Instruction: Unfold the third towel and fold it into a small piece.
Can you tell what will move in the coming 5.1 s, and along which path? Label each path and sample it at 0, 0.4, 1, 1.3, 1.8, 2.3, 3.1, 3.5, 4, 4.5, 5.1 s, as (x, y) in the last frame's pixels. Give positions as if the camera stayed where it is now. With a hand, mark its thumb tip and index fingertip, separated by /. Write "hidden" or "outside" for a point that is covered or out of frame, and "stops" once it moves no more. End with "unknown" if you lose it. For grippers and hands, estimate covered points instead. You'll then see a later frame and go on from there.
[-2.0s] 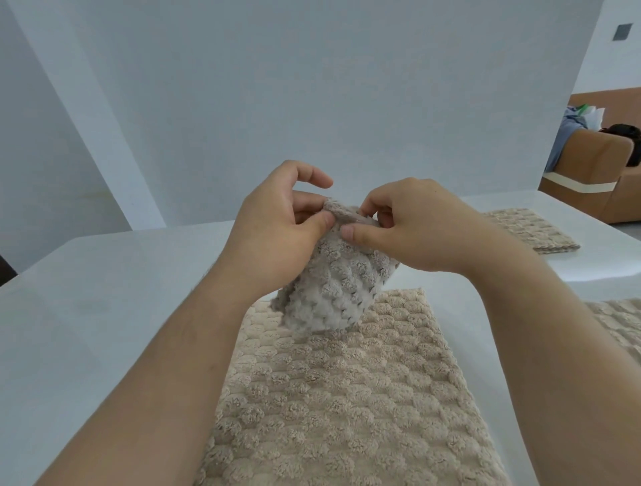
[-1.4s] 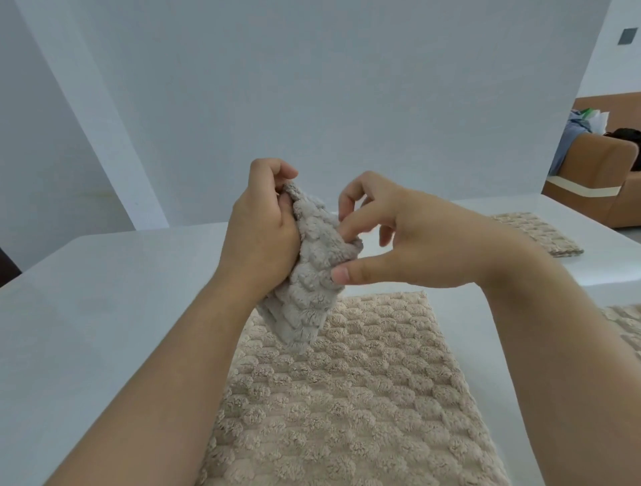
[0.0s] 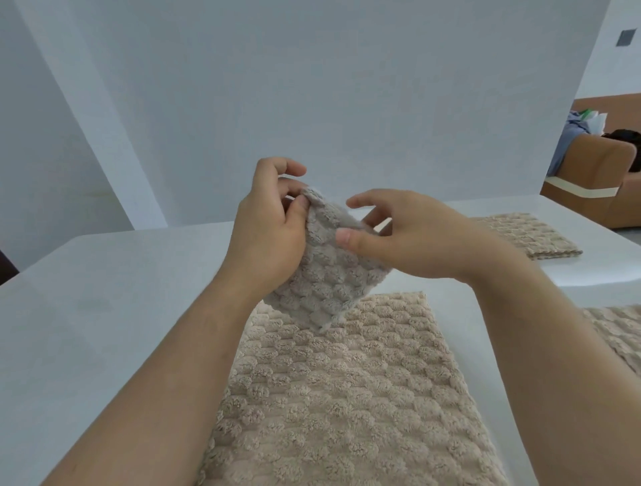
gray textured towel: (324, 263) (360, 245) (355, 263) (317, 243) (307, 239) (322, 254) (335, 246) stops
left hand: (300, 194)/(302, 169) (355, 228)/(338, 207) (348, 210)/(337, 225) (302, 191)/(298, 213) (288, 193)/(286, 212) (313, 199)/(311, 216) (316, 219)/(310, 235) (313, 228)/(301, 236) (316, 234)/(324, 227) (320, 238)/(320, 229) (319, 235)/(304, 225)
right hand: (337, 233)/(342, 203) (367, 203)/(379, 212) (358, 210)/(366, 214) (354, 202)/(353, 232) (334, 228)/(329, 264) (355, 225)/(324, 253) (364, 234)/(360, 218) (354, 240)/(353, 228) (358, 246)/(352, 233) (355, 236)/(355, 225) (356, 231)/(361, 219)

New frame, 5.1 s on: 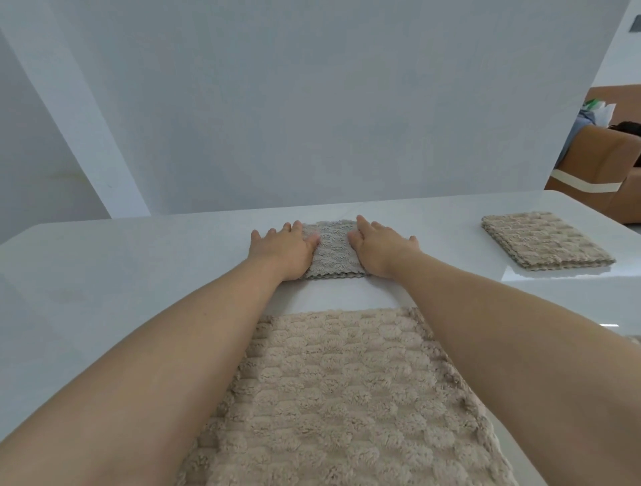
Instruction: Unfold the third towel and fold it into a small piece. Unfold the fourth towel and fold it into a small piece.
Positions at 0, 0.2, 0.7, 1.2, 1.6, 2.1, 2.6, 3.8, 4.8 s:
left hand: (313, 233)/(296, 220) (300, 235)/(292, 236) (269, 312)/(277, 303) (245, 330)/(244, 308) (248, 339)/(250, 317) (252, 340)/(259, 323) (246, 344)/(253, 312) (307, 374)/(261, 404) (309, 451)/(308, 437)
right hand: (357, 230)/(362, 215) (372, 226)/(368, 231) (395, 295)/(385, 288) (425, 314)/(425, 311) (423, 321)/(419, 322) (420, 321)/(416, 316) (421, 304)/(394, 279) (397, 365)/(389, 371) (340, 430)/(367, 406)

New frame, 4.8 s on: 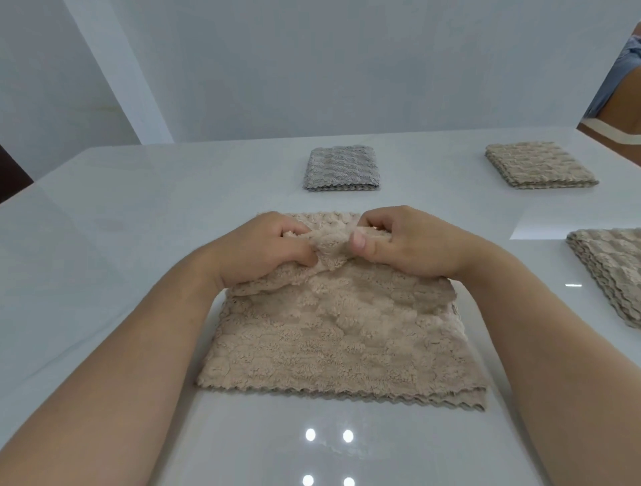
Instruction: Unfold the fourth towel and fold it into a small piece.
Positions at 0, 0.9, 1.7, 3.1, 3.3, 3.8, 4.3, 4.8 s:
beige textured towel: (340, 291) (345, 264) (346, 235) (349, 231) (349, 232) (348, 235) stops
left hand: (319, 257)/(319, 265) (321, 273)/(317, 223) (298, 229)/(299, 192) (283, 198)/(285, 185) (270, 195)/(278, 186) (273, 220)/(282, 208) (269, 255)/(280, 252) (268, 265)/(274, 261)
right hand: (339, 236)/(361, 252) (370, 255)/(363, 228) (401, 227)/(412, 192) (444, 192)/(436, 176) (444, 194)/(425, 178) (435, 185)/(424, 188) (441, 211)/(421, 200) (434, 225)/(412, 215)

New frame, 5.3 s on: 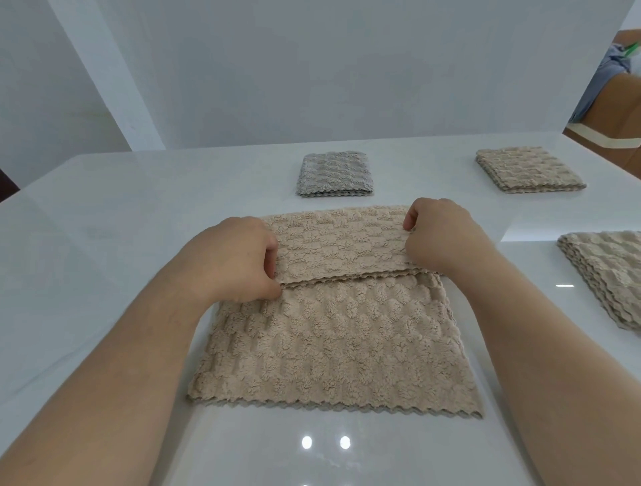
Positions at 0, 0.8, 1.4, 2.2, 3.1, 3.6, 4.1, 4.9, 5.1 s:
beige textured towel: (340, 246) (343, 245) (337, 247) (341, 251) (347, 222) (353, 177) (355, 189) (332, 192) (332, 191)
left hand: (281, 290)/(267, 277) (318, 283)/(295, 273) (326, 217)/(323, 200) (273, 227)/(274, 233) (287, 176)/(277, 169) (257, 141)/(277, 145) (304, 138)/(324, 139) (342, 149)/(345, 134) (336, 156)/(340, 135)
right hand: (425, 239)/(409, 225) (401, 227)/(389, 214) (341, 218)/(343, 201) (405, 221)/(402, 231) (395, 193)/(410, 187) (408, 150)/(414, 130) (380, 149)/(364, 162) (348, 130)/(357, 171) (366, 126)/(375, 169)

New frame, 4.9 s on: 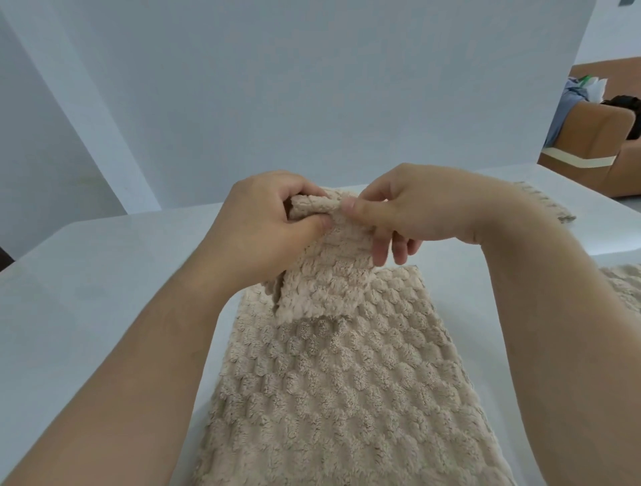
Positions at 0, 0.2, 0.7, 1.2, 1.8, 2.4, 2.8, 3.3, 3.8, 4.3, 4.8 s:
beige textured towel: (327, 261) (326, 256) (338, 253) (332, 244) (325, 250) (360, 244) (363, 245) (376, 233) (347, 256) (328, 251) (294, 227)
left hand: (333, 217)/(334, 203) (327, 223)/(330, 203) (324, 229)/(320, 217) (305, 225)/(297, 203) (317, 195)/(293, 160) (349, 241)/(332, 199) (347, 239)/(332, 191) (320, 213)/(329, 178) (333, 203)/(299, 230) (304, 193)/(288, 216) (261, 158)/(251, 195)
right hand: (337, 200)/(350, 236) (354, 192)/(367, 228) (385, 200)/(402, 206) (344, 212)/(384, 208) (335, 215)/(337, 193) (363, 194)/(356, 183) (385, 197)/(370, 189) (403, 178)/(385, 175) (336, 195)/(337, 187) (329, 208)/(345, 207) (314, 211)/(314, 238)

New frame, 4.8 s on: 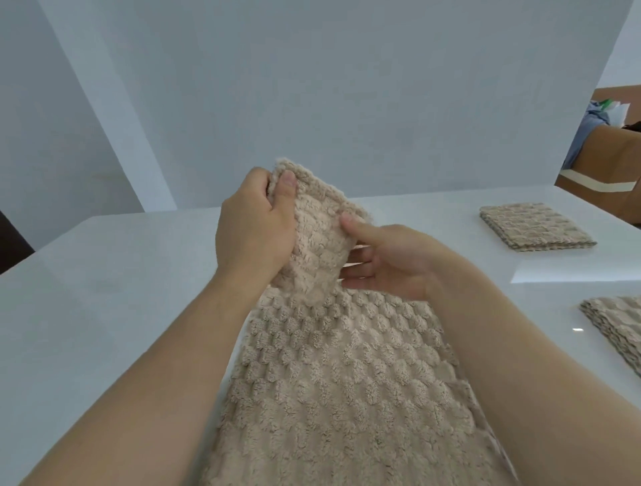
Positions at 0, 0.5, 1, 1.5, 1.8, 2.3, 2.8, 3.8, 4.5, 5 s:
beige textured towel: (314, 235) (326, 239) (313, 281) (218, 387) (164, 375) (133, 299) (128, 250) (134, 246) stops
left hand: (289, 167)/(276, 202) (283, 185)/(283, 214) (235, 223)/(243, 245) (135, 288)/(156, 325) (113, 275)/(136, 293) (117, 264)/(122, 276) (132, 240)/(124, 231) (141, 236)/(145, 226) (131, 234)/(130, 220) (166, 262)/(190, 261)
right hand: (335, 221)/(332, 248) (357, 192)/(351, 224) (335, 207)/(334, 233) (267, 267)/(271, 270) (233, 254)/(242, 306) (189, 248)/(202, 259) (171, 241)/(172, 237) (147, 246)/(165, 226) (146, 247)/(175, 220) (213, 257)/(208, 263)

